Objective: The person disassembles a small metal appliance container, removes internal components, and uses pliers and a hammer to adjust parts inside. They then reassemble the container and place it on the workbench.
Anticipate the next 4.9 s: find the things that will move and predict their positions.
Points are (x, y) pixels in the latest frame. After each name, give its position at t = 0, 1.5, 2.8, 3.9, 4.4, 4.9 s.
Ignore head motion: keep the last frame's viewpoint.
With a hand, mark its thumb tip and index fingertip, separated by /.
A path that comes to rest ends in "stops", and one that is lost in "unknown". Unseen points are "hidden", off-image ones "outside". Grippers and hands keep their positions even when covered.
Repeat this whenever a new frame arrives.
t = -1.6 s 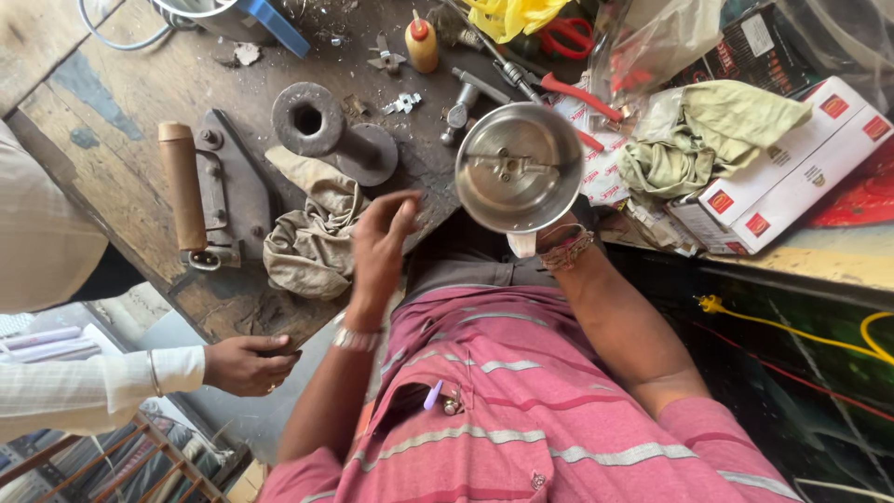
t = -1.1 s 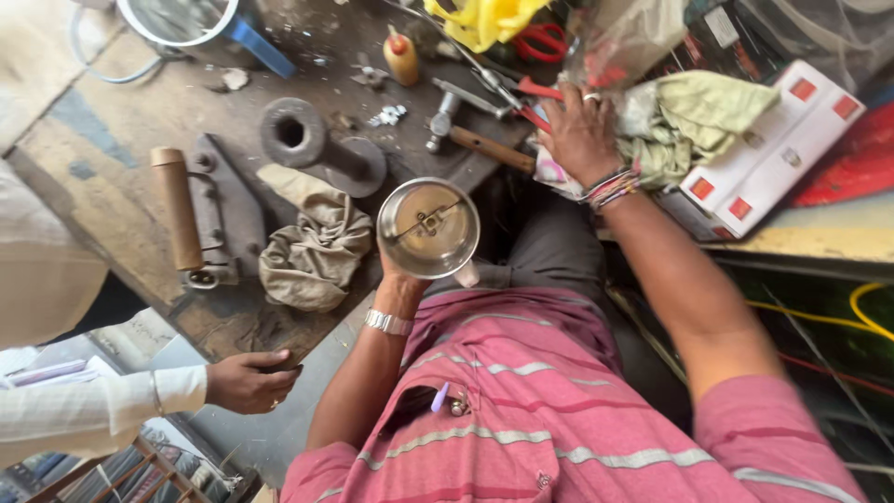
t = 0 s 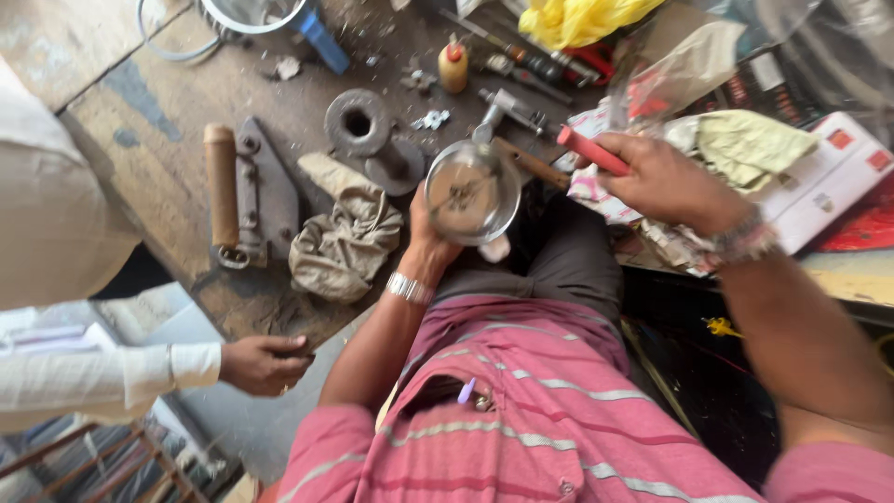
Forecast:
small steel mixer jar with white handle: (472, 193) (476, 162) (478, 175) (481, 173) (484, 173) (486, 165)
red-handled pliers: (587, 148) (526, 170) (530, 180) (534, 186) (539, 181) (532, 169)
flat metal mixer blade: (462, 193) (463, 168) (469, 175) (470, 178) (474, 174) (469, 168)
left hand: (431, 174)/(463, 164) (427, 142)/(445, 138) (431, 145)/(453, 143) (433, 141)/(451, 140) (436, 140)/(454, 141) (446, 140)/(456, 135)
right hand: (597, 180)/(583, 157) (548, 192)/(551, 161) (537, 206)/(543, 157) (550, 216)/(560, 196) (555, 216)/(564, 197) (560, 192)/(574, 162)

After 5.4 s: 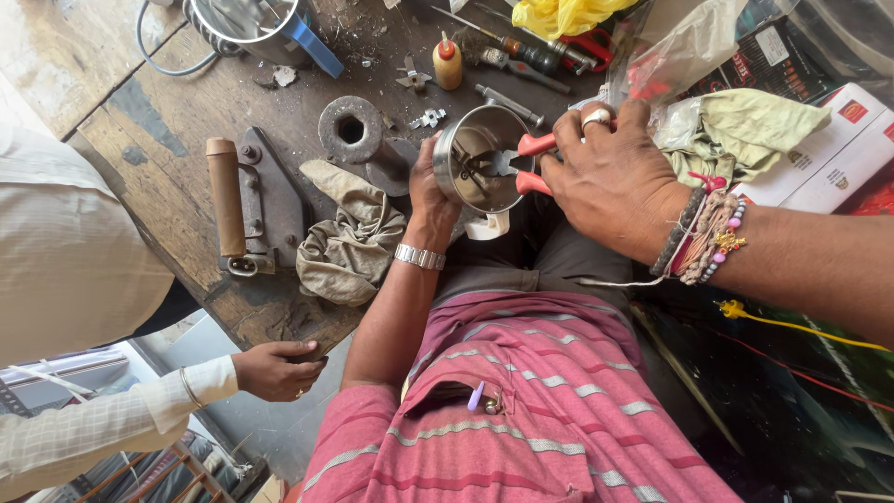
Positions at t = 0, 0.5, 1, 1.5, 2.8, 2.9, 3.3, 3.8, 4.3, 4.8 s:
small steel mixer jar with white handle: (483, 159) (486, 161) (489, 161) (445, 188) (490, 180) (489, 178) (485, 178) (484, 173) (484, 196) (477, 194)
red-handled pliers: (525, 162) (527, 164) (530, 163) (586, 91) (584, 100) stops
flat metal mixer blade: (468, 166) (468, 165) (471, 163) (440, 197) hidden hidden (520, 93) (536, 102) stops
left hand: (437, 134)/(451, 130) (439, 135)/(455, 130) (444, 130)/(461, 129) (414, 176)/(437, 165) (453, 154)/(480, 149) (453, 159)/(479, 154) (451, 155)/(481, 146) (446, 155)/(477, 147) (448, 172)/(466, 171) (442, 176)/(463, 171)
right hand: (549, 186)/(567, 157) (555, 186)/(570, 160) (550, 189)/(578, 160) (614, 109)/(641, 97) (501, 172)/(498, 170) (495, 177)/(494, 176) (541, 93)/(544, 87) (537, 109)/(533, 102) (491, 194)/(488, 190) (559, 121)/(560, 111)

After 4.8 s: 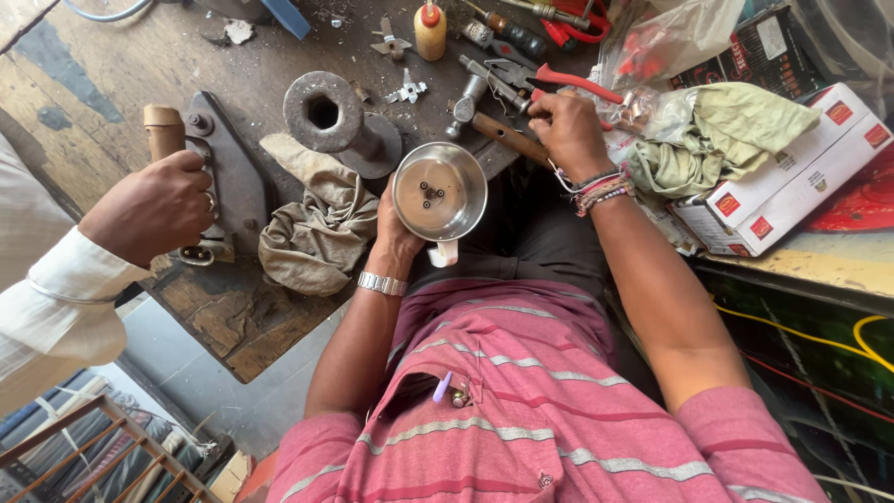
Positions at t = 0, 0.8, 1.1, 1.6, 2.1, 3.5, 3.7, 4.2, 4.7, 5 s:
small steel mixer jar with white handle: (439, 191) (467, 160) (489, 136) (480, 162) (449, 176) (449, 165) (448, 164) (449, 166) (479, 173) (482, 183)
steel punch rod: hidden hidden hidden hidden hidden hidden hidden outside (603, 241) (608, 261)
left hand: (401, 171)/(423, 166) (430, 142)/(463, 133) (426, 144)/(458, 138) (410, 157)/(455, 152) (412, 157)/(443, 152) (415, 147)/(444, 139) (415, 144)/(446, 137) (410, 144)/(449, 136) (429, 146)/(475, 134) (431, 149)/(481, 141)
right hand: (528, 120)/(530, 108) (499, 213)/(496, 165) (534, 170)/(521, 155) (507, 204)/(497, 183) (617, 52)/outside unknown

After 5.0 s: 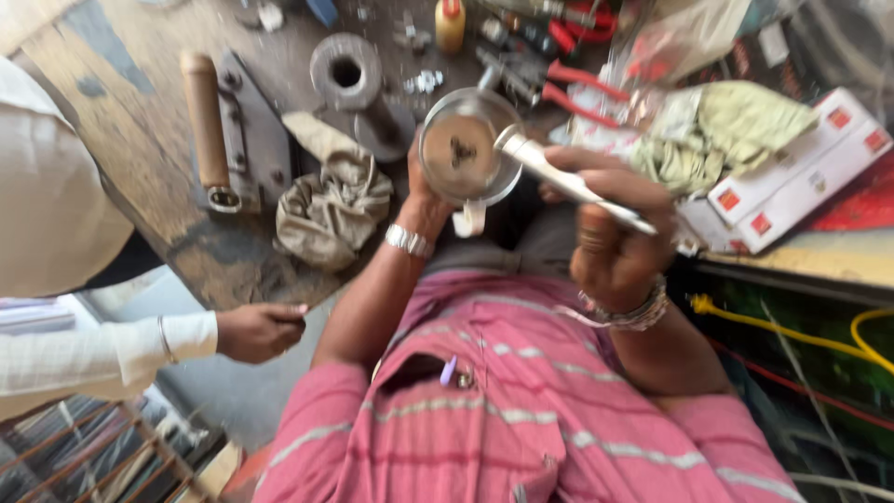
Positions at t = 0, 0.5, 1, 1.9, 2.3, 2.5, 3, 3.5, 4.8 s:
small steel mixer jar with white handle: (469, 147) (501, 114) (486, 117) (518, 80) (533, 190) (537, 240) (569, 252) (566, 212) (566, 212)
steel punch rod: (570, 182) (515, 136) (566, 127) (550, 185) (513, 250) (546, 294) (639, 277) (598, 175) (499, 172)
left hand: (425, 119)/(473, 115) (447, 94)/(498, 91) (445, 93)/(491, 87) (446, 56)/(470, 34) (497, 163)/(509, 143) (521, 223)/(527, 200) (550, 226)/(558, 209) (537, 185)/(544, 164) (514, 186)/(511, 162)
right hand: (570, 196)/(574, 167) (535, 154)/(534, 137) (551, 143)/(554, 118) (565, 106)/(555, 112) (518, 245)/(517, 238) (518, 288)/(513, 280) (628, 275)/(629, 251) (590, 210)/(599, 213) (558, 163)/(572, 150)

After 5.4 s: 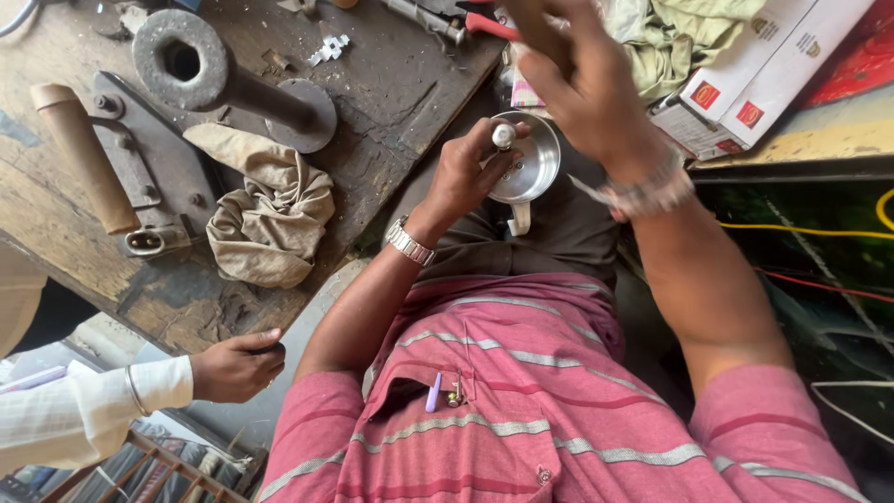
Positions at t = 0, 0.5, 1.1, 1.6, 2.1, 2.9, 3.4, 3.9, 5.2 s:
small steel mixer jar with white handle: (522, 159) (522, 159) (522, 159) (522, 159) (522, 159) (522, 159) (522, 159) (522, 159) (360, 99)
ball-peen hammer with wooden handle: (538, 28) (647, 139) (645, 151) (608, 146) (659, 172) (645, 159) (744, 191) (654, 144) (574, 21)
steel punch rod: (503, 141) (507, 142) (518, 147) (522, 147) (519, 151) (500, 134) (514, 145) (474, 114) (359, 167)
left hand: (517, 157)/(517, 129) (522, 158)/(514, 136) (532, 163)/(528, 139) (526, 165)/(524, 144) (529, 169)/(527, 149) (520, 147)/(518, 130) (523, 167)/(520, 144) (500, 140)/(494, 127) (376, 183)/(366, 130)
right hand: (526, 64)/(538, 10) (633, 199)/(672, 141) (670, 225)/(722, 170) (634, 208)/(649, 158) (658, 228)/(683, 190) (645, 224)/(692, 173) (658, 209)/(713, 177) (643, 201)/(689, 148) (501, 155)/(504, 148)

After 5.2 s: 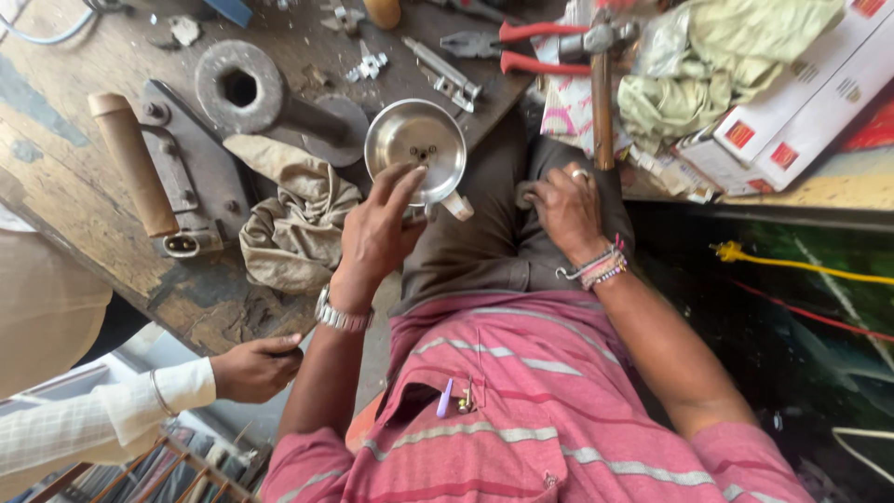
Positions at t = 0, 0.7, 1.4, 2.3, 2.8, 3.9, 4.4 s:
red-handled pliers: (524, 47) (524, 47) (524, 47) (533, 25) (597, 33) (485, 97) (510, 104)
steel punch rod: (416, 214) (422, 113) outside stops
cream coupler with metal shaft: (528, 196) (511, 187) (451, 140) (405, 83) (406, 78) (407, 45) outside
left hand: (423, 222)/(421, 180) (463, 39)/(476, 45) (460, 173)/(445, 103) (417, 98)/(396, 54) (423, 99)/(395, 46) (429, 58)/outside (457, 153)/(519, 157)
right hand: (527, 196)/(531, 190) (523, 187)/(522, 178) (483, 138)/(478, 130) (537, 43)/(537, 29) (610, 35)/(591, 38) (475, 146)/(478, 117) (480, 128)/(470, 91)

